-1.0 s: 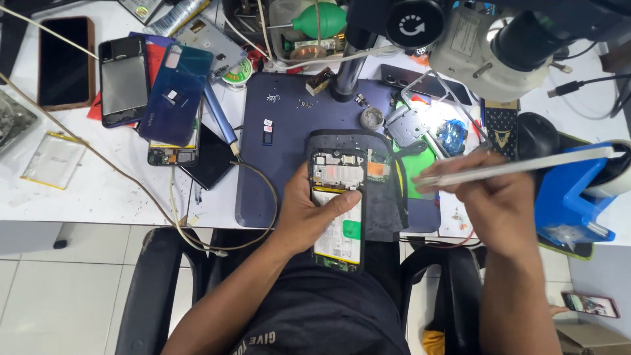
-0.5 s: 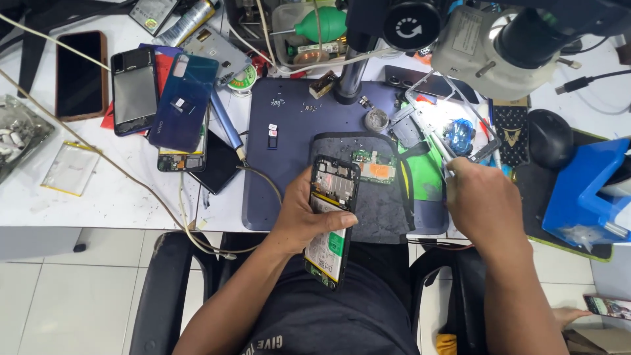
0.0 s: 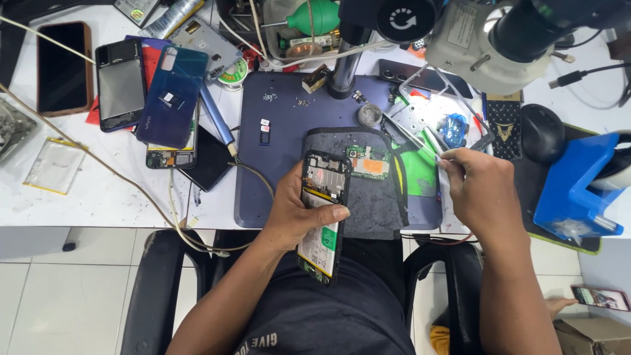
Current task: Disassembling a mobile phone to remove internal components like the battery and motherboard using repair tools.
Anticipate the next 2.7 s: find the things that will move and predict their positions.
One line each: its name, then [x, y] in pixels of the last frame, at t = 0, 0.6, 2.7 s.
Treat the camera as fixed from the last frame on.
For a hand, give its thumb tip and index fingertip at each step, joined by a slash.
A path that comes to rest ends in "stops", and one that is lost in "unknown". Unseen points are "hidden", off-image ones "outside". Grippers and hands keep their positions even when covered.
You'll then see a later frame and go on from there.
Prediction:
opened phone with exposed battery: [322, 217] [326, 219] [330, 193]
long silver metal tool: [441, 160] [502, 122] hidden
left hand: [347, 209]/[336, 172] [350, 212]/[339, 176] [330, 174]/[323, 148]
right hand: [443, 165]/[441, 160] [533, 147]/[528, 143] [531, 299]/[542, 233]

